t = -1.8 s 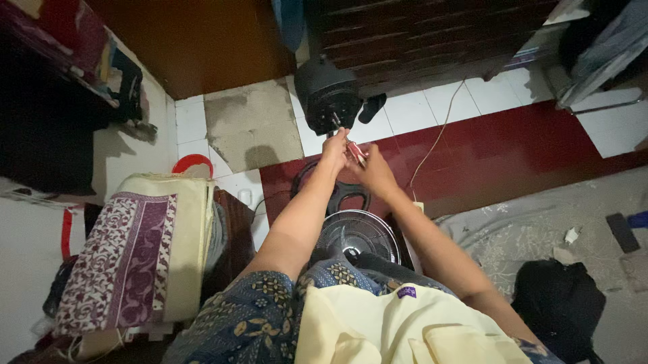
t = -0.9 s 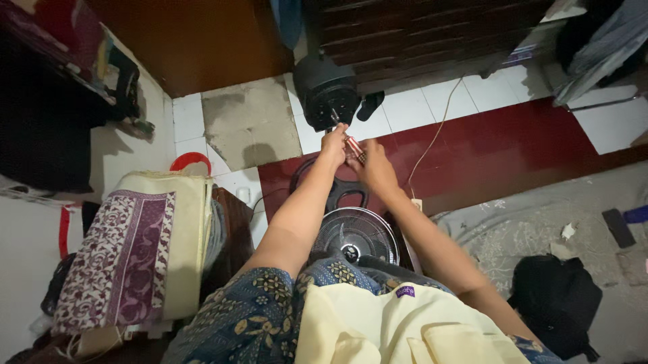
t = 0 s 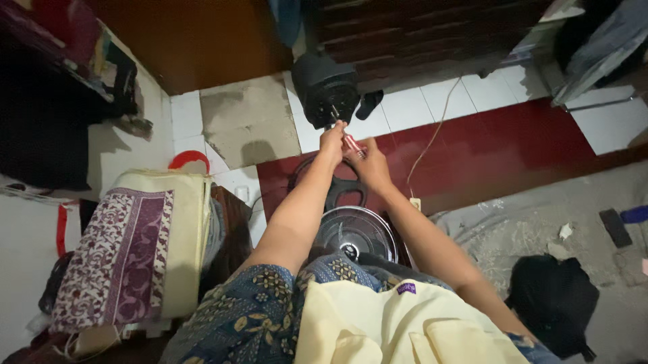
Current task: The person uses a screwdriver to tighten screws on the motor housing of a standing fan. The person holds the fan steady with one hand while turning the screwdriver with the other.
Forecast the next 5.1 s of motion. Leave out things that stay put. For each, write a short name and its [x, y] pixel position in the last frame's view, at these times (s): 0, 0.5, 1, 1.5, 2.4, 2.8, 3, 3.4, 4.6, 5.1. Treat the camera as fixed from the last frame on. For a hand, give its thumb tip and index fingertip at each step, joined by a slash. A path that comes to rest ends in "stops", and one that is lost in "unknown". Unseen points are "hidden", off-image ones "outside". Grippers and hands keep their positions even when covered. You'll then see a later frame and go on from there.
left hand: [339, 122]/[346, 124] [336, 121]/[345, 124] [339, 122]/[346, 124] [325, 126]/[329, 134] [318, 131]/[325, 135] stops
right hand: [355, 148]/[361, 145] [354, 147]/[354, 150] [359, 146]/[358, 153] [358, 156]/[362, 141] [356, 157]/[366, 155] [358, 154]/[354, 162] [354, 160]/[365, 161] [357, 153]/[351, 162] [349, 150]/[349, 158] [354, 150]/[361, 147]

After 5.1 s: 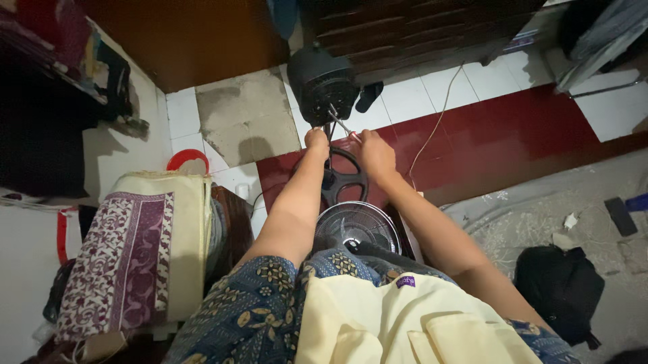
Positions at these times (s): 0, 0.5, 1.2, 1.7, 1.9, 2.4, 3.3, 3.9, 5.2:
red and white handled screwdriver: [352, 135] [350, 140] [344, 147] [343, 146] [344, 144] [348, 142] [353, 143] [349, 145] [347, 136]
left hand: [317, 124]/[323, 125] [314, 124]/[322, 124] [315, 127]/[323, 129] [313, 128]/[319, 130] [312, 128]/[320, 130] [325, 115]/[321, 132] [328, 119]/[317, 135] [324, 123]/[316, 136] [331, 104]/[331, 116]
right hand: [354, 143]/[361, 140] [351, 136]/[348, 146] [348, 137]/[341, 150] [344, 141]/[344, 149] [347, 136]/[339, 147] [345, 142]/[354, 147] [352, 149]/[361, 144] [347, 143]/[349, 154] [354, 145]/[355, 147]

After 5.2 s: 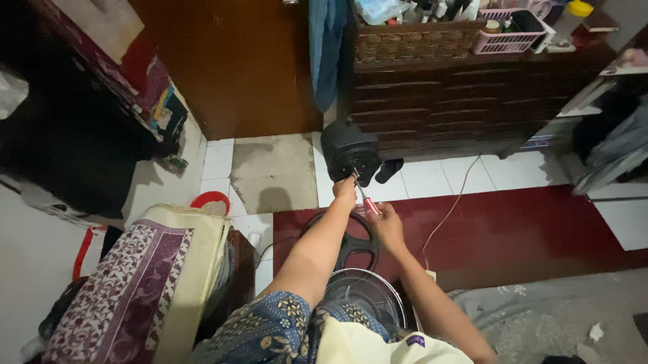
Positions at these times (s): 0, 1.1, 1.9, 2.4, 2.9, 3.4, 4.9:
red and white handled screwdriver: [368, 201] [367, 199] [361, 204] [368, 207] [368, 214] [377, 207] [376, 211]
left hand: [355, 171]/[354, 181] [358, 174]/[358, 183] [351, 175]/[353, 180] [350, 173]/[352, 177] [346, 184]/[351, 181] [347, 167]/[347, 158] [345, 167]/[355, 167]
right hand: [373, 211]/[374, 213] [375, 215]/[377, 221] [376, 216]/[366, 227] [378, 221]/[372, 228] [379, 230]/[372, 235] [384, 228]/[383, 219] [383, 230]/[387, 220]

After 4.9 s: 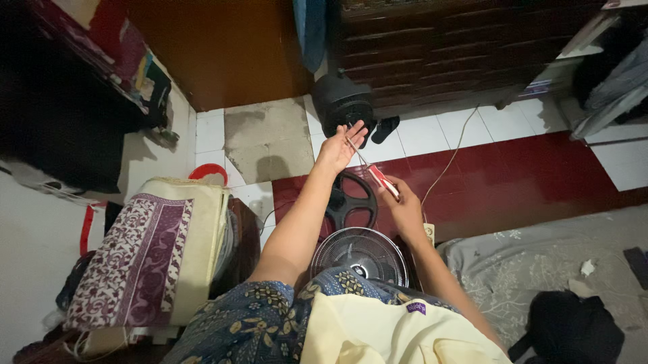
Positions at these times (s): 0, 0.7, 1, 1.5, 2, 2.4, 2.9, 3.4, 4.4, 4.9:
red and white handled screwdriver: [373, 170] [372, 165] [370, 169] [373, 162] [375, 155] [375, 151] [383, 154] [387, 156] stops
left hand: [338, 126]/[349, 125] [342, 124]/[351, 125] [346, 127]/[356, 126] [354, 126]/[362, 124] [354, 120]/[362, 121] [354, 121]/[359, 118] [364, 127]/[370, 124] [367, 128]/[377, 126] stops
right hand: [380, 189]/[385, 178] [379, 190]/[386, 171] [374, 191]/[383, 177] [375, 182]/[384, 169] [376, 177]/[386, 163] [378, 171]/[386, 157] [384, 175]/[393, 162] [391, 177]/[396, 167] stops

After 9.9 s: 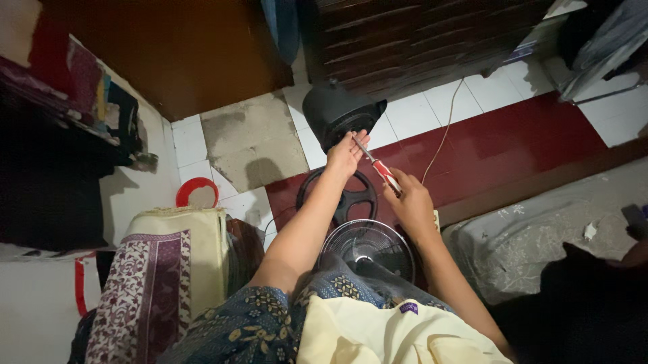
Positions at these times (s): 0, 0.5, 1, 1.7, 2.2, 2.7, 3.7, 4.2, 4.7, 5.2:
red and white handled screwdriver: [377, 165] [375, 168] [375, 168] [373, 167] [373, 168] [373, 169] [368, 167] [362, 165] stops
right hand: [385, 185]/[392, 169] [379, 190]/[393, 181] [379, 187]/[392, 179] [388, 178]/[380, 183] [379, 187]/[382, 180] [394, 179]/[381, 185] [380, 182]/[380, 180] [371, 181]/[376, 174] stops

